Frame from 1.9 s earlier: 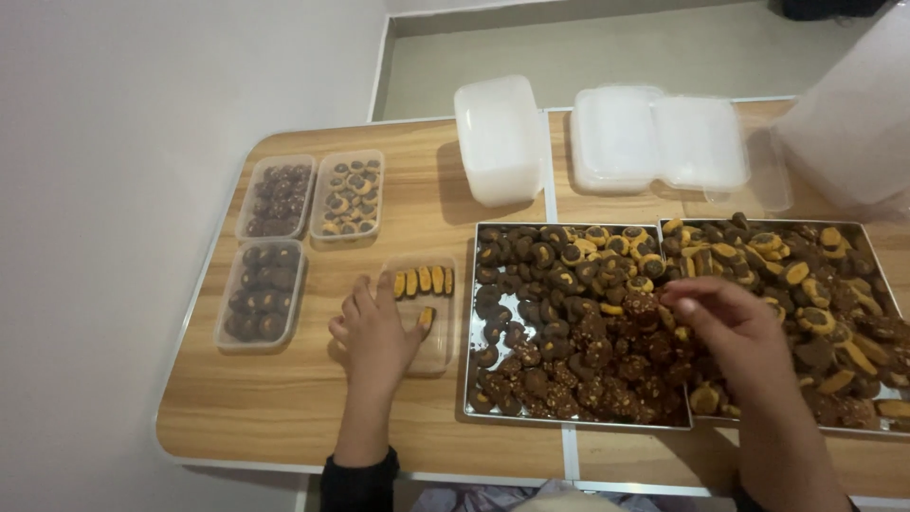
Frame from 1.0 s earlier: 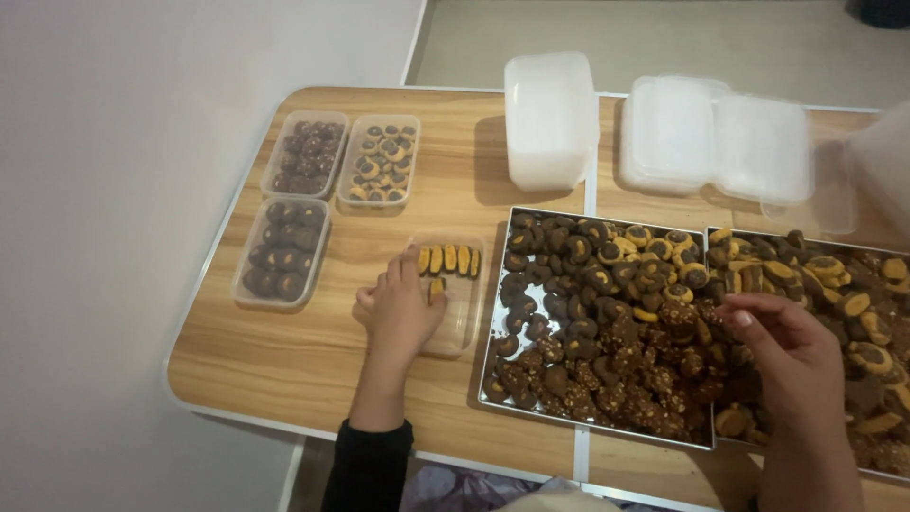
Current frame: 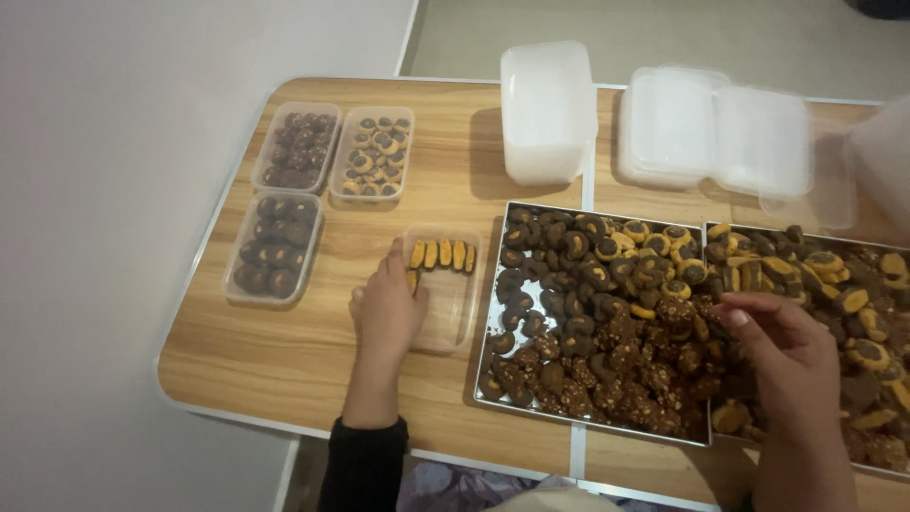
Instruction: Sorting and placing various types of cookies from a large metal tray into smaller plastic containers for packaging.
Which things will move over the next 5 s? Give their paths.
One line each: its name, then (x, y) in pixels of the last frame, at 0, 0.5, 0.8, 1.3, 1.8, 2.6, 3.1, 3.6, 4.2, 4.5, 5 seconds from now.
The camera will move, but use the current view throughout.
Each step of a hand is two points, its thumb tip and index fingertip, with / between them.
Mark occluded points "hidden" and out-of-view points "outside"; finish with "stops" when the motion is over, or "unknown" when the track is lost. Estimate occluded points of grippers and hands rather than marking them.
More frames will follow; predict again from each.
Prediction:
oblong yellow and chocolate cookie: hidden hidden hidden hidden hidden hidden hidden (908, 384) (901, 378) outside (795, 315)
left hand: (421, 286)/(397, 239) (415, 289)/(396, 242) (423, 291)/(387, 245) (499, 325)/(498, 290) (516, 341)/(520, 316) (509, 336)/(514, 314) (506, 334)/(510, 314) (498, 332)/(500, 316) (498, 332)/(496, 318) (494, 332)/(496, 316) (502, 333)/(507, 315)
right hand: (731, 314)/(726, 299) (743, 321)/(732, 309) (802, 348)/(796, 336) (866, 343)/(868, 326) (863, 317)/(857, 288) (899, 333)/(875, 308) outside outside (907, 387)/outside outside (809, 337)/(820, 325)

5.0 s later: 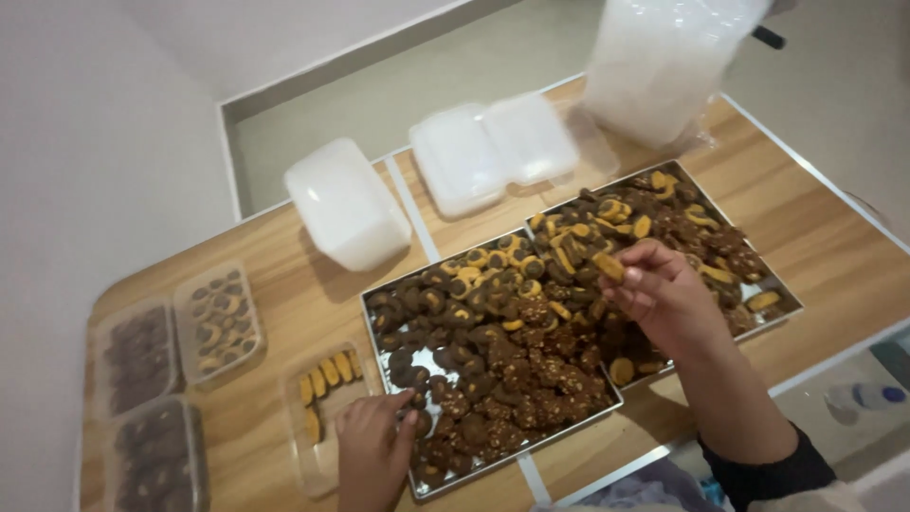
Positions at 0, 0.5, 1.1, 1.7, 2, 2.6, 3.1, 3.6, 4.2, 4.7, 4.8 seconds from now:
oblong yellow and chocolate cookie: (609, 266) (540, 299) (480, 357) (469, 373) (461, 371) (467, 372) (441, 385) (326, 416) (323, 421) (316, 416) (316, 416)
left hand: (413, 416)/(412, 396) (417, 413)/(422, 396) (453, 384)/(445, 358) (463, 382)/(462, 364) (460, 384)/(446, 352) (484, 390)/(449, 354) (468, 403)/(438, 362) (347, 422)/(324, 397) (340, 430)/(329, 403) (330, 431)/(320, 399) (332, 430)/(320, 398)
right hand: (626, 278)/(628, 264) (555, 314)/(561, 300) (502, 357)/(496, 350) (492, 379)/(488, 373) (495, 378)/(482, 365) (506, 374)/(490, 353) (506, 384)/(486, 359) (500, 373)/(484, 360) (499, 368)/(488, 359) (500, 363)/(490, 352) (501, 362)/(491, 352)

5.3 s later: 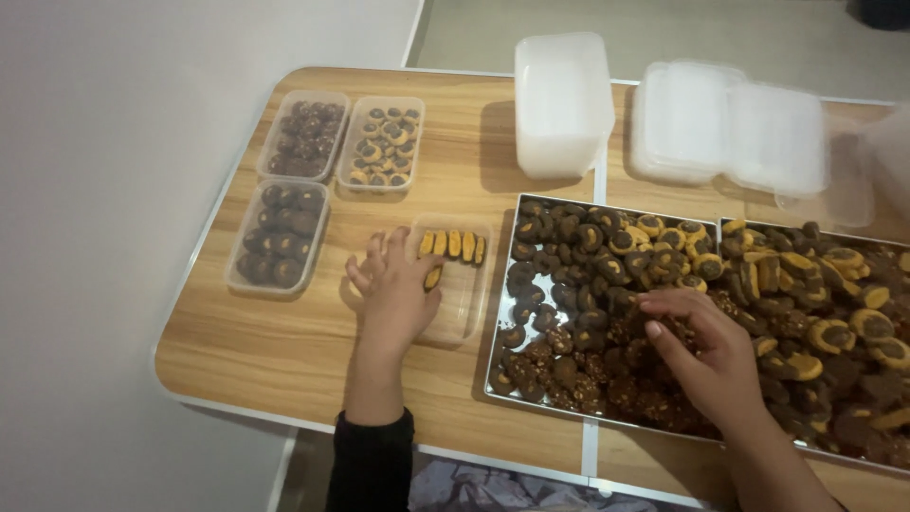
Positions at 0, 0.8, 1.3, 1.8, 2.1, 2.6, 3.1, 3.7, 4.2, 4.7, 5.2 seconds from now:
oblong yellow and chocolate cookie: hidden hidden hidden hidden hidden hidden hidden hidden hidden (655, 299) (596, 320)
left hand: (433, 294)/(445, 266) (554, 301)/(562, 281) (581, 306)/(584, 302) (570, 310)/(573, 305) (571, 310)/(573, 305) (571, 316)/(571, 316) (571, 322)/(572, 320) (572, 323)/(573, 321) (574, 323)/(571, 323) (571, 322)/(573, 318) (587, 322)/(596, 301)
right hand: (651, 325)/(642, 311) (668, 308)/(659, 279) (648, 320)/(626, 307) (651, 315)/(641, 303) (637, 330)/(631, 316) (868, 292)/(849, 278) (866, 324)/(885, 303) (847, 301)/(863, 283) (895, 297)/(892, 276) (667, 310)/(674, 282) (612, 331)/(603, 322)

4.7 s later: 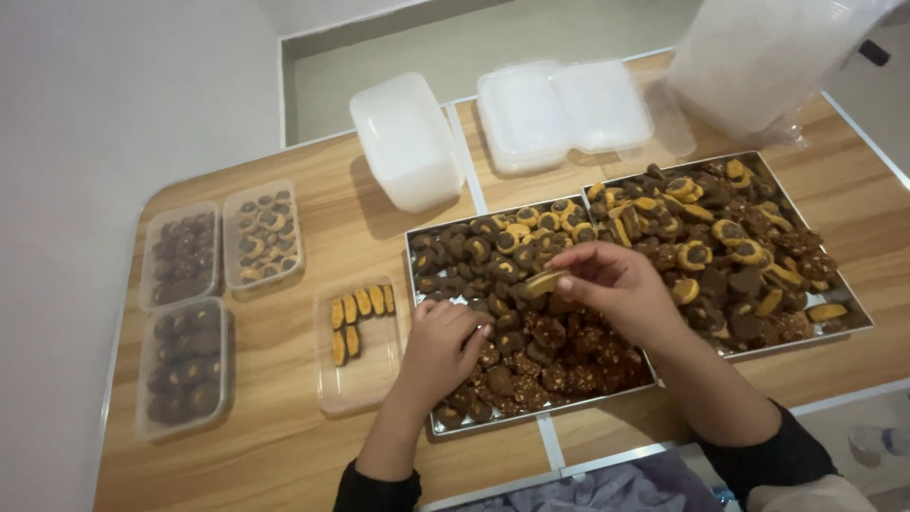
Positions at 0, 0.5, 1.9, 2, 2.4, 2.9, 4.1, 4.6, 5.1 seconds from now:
oblong yellow and chocolate cookie: (545, 282) (498, 323) (363, 335) (364, 336) (368, 338) (367, 336) (370, 337) (366, 348) (366, 348)
left hand: (490, 329)/(491, 324) (489, 329)/(495, 304) (376, 343)/(360, 346) (374, 346)/(359, 347) (377, 346)/(359, 344) (378, 338)/(367, 346) (381, 332)/(366, 321) (358, 364)/(348, 294) (412, 357)/(428, 280)
right hand: (557, 287)/(554, 261) (516, 326)/(505, 321) (537, 317)/(520, 301) (537, 316)/(518, 305) (533, 318)/(518, 309) (536, 317)/(521, 308) (604, 324)/(526, 260) (652, 279)/(576, 222) (632, 284)/(561, 245)

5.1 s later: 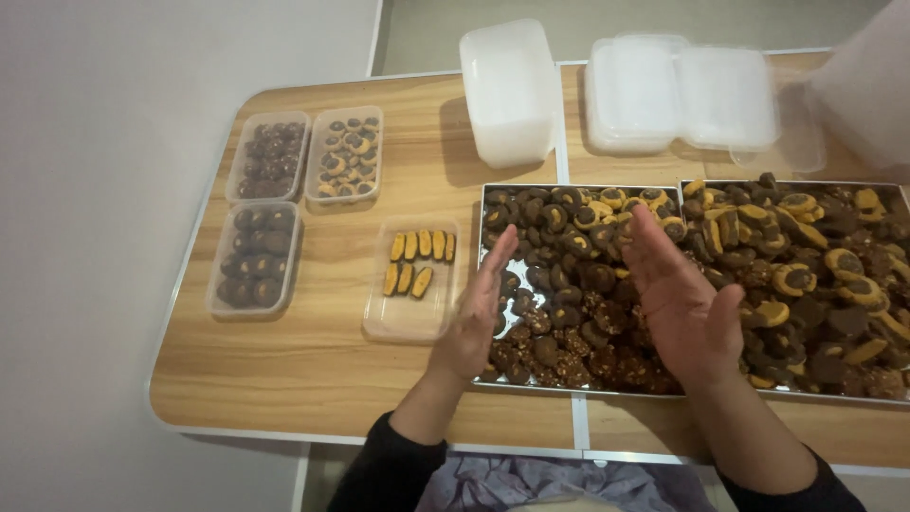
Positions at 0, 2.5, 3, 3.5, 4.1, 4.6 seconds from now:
left hand: (481, 300)/(505, 234) outside outside (542, 310)/(540, 276) (541, 302)/(532, 268) (537, 304)/(532, 272)

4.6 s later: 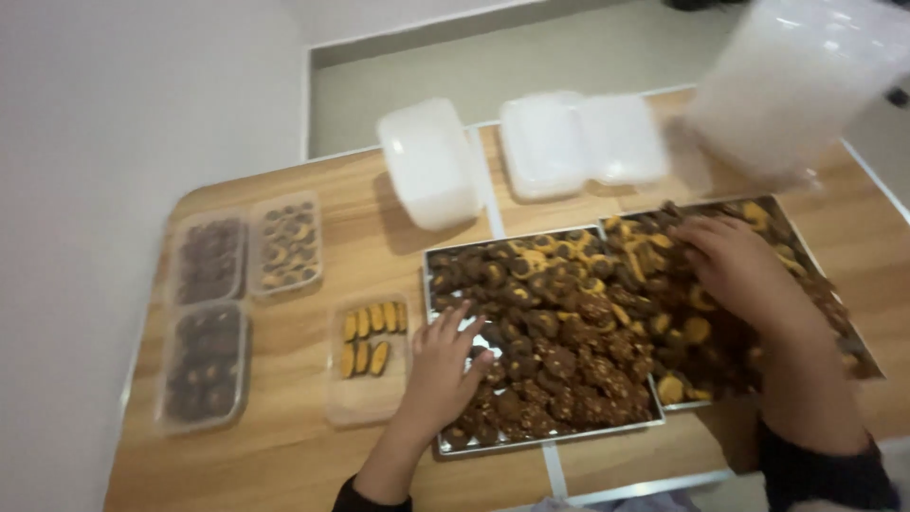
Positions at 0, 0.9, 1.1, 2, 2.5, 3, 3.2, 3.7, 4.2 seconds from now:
oblong yellow and chocolate cookie: hidden (652, 255) (609, 280) (530, 352) (441, 308) (528, 352) (573, 372) (598, 389) (670, 305)
left hand: (492, 350)/(484, 317) (485, 343)/(478, 316) (485, 336)/(482, 317) (536, 363)/(528, 339) (455, 320)/(443, 305) (529, 369)/(520, 347) (575, 385)/(562, 365) (592, 399)/(584, 378) (572, 387)/(569, 367)
right hand: (693, 253)/(673, 231) (671, 263)/(669, 237) (629, 287)/(622, 270) (559, 350)/(540, 350) (568, 336)/(555, 331) (597, 320)/(586, 304) (599, 377)/(583, 346) (609, 393)/(608, 387) (681, 311)/(676, 302)

